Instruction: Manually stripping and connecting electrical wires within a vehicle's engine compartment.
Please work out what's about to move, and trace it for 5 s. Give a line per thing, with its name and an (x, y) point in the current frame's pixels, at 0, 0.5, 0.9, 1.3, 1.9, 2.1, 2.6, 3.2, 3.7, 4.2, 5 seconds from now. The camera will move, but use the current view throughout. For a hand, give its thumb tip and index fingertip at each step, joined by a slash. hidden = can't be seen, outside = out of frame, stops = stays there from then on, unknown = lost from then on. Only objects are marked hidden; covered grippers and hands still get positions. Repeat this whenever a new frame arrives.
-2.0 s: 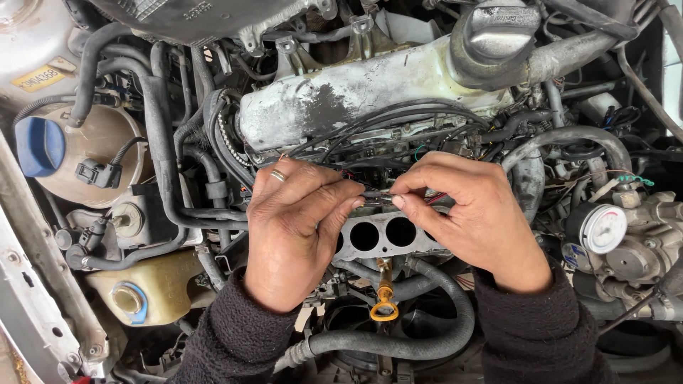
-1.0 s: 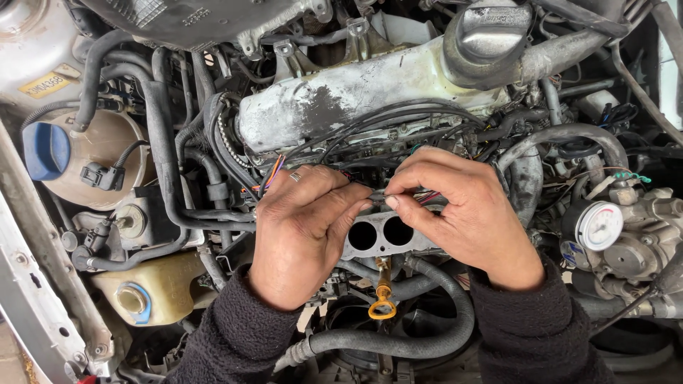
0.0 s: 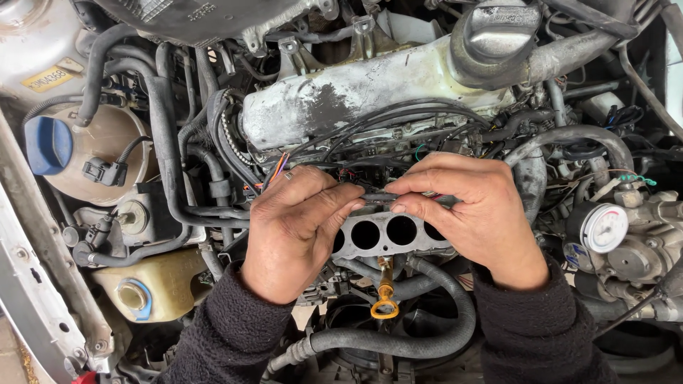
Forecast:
black-sleeved wire with copper tip: (378, 197) (384, 196) (384, 194) (385, 192) (386, 191) (387, 191) (386, 194) (390, 193) (393, 195) (395, 193) (411, 183)
left hand: (358, 207)/(357, 187) (371, 213)/(370, 188) (372, 207)/(371, 190) (374, 204)/(372, 187) (376, 203)/(373, 186) (376, 203)/(374, 186) (372, 204)/(374, 190) (374, 201)/(375, 187) (378, 204)/(383, 190) (379, 201)/(383, 187) (394, 202)/(404, 185)
right hand: (395, 204)/(393, 182) (395, 211)/(396, 184) (396, 204)/(402, 186) (397, 198)/(402, 186) (400, 193)/(404, 185) (400, 196)/(404, 185) (396, 198)/(397, 187) (399, 202)/(402, 179) (403, 199)/(405, 187) (407, 199)/(409, 185) (414, 198)/(416, 170)

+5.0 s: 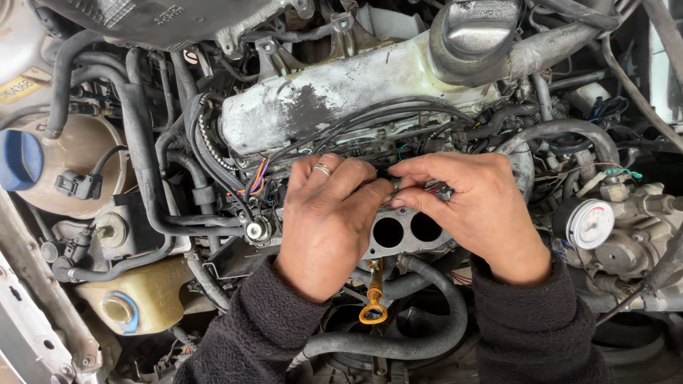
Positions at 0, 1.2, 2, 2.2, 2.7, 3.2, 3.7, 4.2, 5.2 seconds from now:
black-sleeved wire with copper tip: (393, 182) (410, 180) (421, 174) (424, 175) (370, 173) (354, 168) (344, 162) (356, 164) (356, 168)
left hand: (376, 203)/(385, 185) (392, 193)/(397, 181) (414, 196)/(414, 179) (421, 198)/(421, 180) (323, 170)/(315, 146) (302, 161)/(289, 151) (279, 154)/(272, 145) (270, 149)/(268, 146) (263, 157)/(261, 151)
right hand: (397, 198)/(397, 169) (421, 193)/(428, 177) (429, 188)/(432, 168) (435, 185)/(431, 163) (423, 188)/(431, 174) (404, 189)/(407, 175) (400, 185)/(398, 168) (432, 189)/(426, 148) (440, 191)/(436, 174)

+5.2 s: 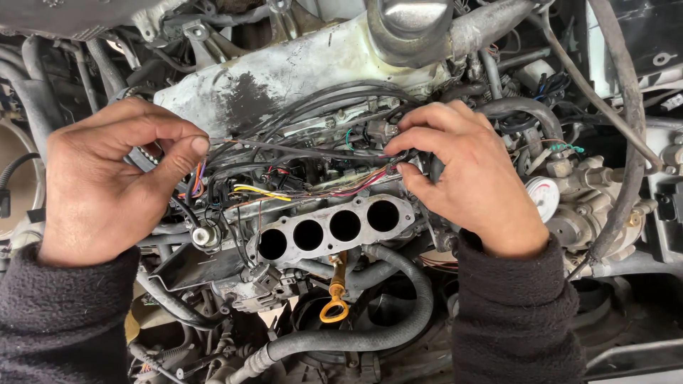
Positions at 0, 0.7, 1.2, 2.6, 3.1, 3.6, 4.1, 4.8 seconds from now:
black-sleeved wire with copper tip: (309, 151) (300, 138) (288, 135) (296, 162) (266, 132) (259, 158) (260, 165) (267, 169)
orange wire: (200, 177) (200, 177) hidden hidden hidden (222, 173) (239, 164) hidden
left hand: (203, 145)/(199, 138) (201, 115)/(200, 115) (219, 121)/(212, 125) (229, 119)/(237, 110) (215, 114)/(185, 82) (226, 180)/(223, 166) (242, 172)/(239, 165) (256, 175)/(251, 166)
right hand: (401, 170)/(395, 152) (379, 167)/(387, 156) (343, 167)/(341, 147) (346, 182)/(342, 162) (264, 145)/(266, 133) (267, 157)/(267, 147) (274, 168)/(271, 159) (279, 171)/(274, 163)

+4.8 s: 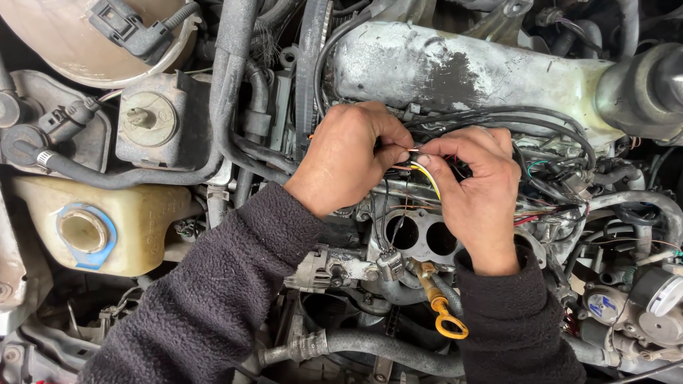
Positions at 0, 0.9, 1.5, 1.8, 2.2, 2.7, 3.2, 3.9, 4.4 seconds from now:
orange wire: hidden (320, 140) (320, 140) (320, 140) (359, 148) (409, 158) (370, 153) (376, 159) (372, 156)
left hand: (400, 151)/(404, 141) (408, 166)/(405, 164) (409, 157)/(409, 148) (404, 165)/(398, 158) (409, 156)/(402, 147) (407, 167)/(411, 156) (322, 119)/(326, 112) (321, 151)/(319, 148) (306, 147)/(312, 136)

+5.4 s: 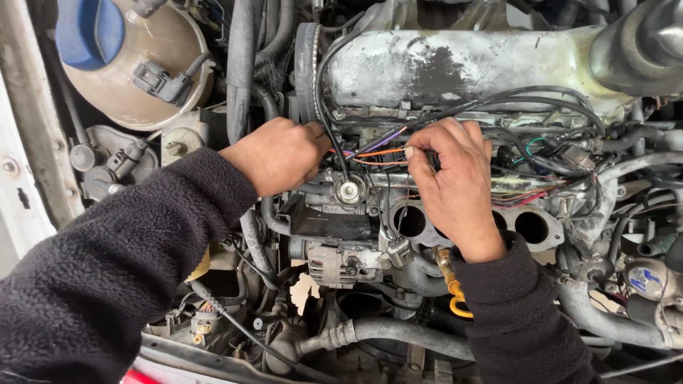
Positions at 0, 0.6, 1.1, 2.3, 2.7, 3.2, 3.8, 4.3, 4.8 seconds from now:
orange wire: (370, 154) (369, 154) (366, 155) (360, 140) (358, 137) (354, 137) (351, 140) stops
left hand: (311, 164)/(310, 154) (307, 165)/(310, 155) (308, 165)/(305, 155) (302, 161)/(291, 142) (300, 160)/(285, 137) (299, 154)/(281, 141) (302, 159)/(283, 130) (301, 157)/(284, 132) (300, 148)/(301, 136)

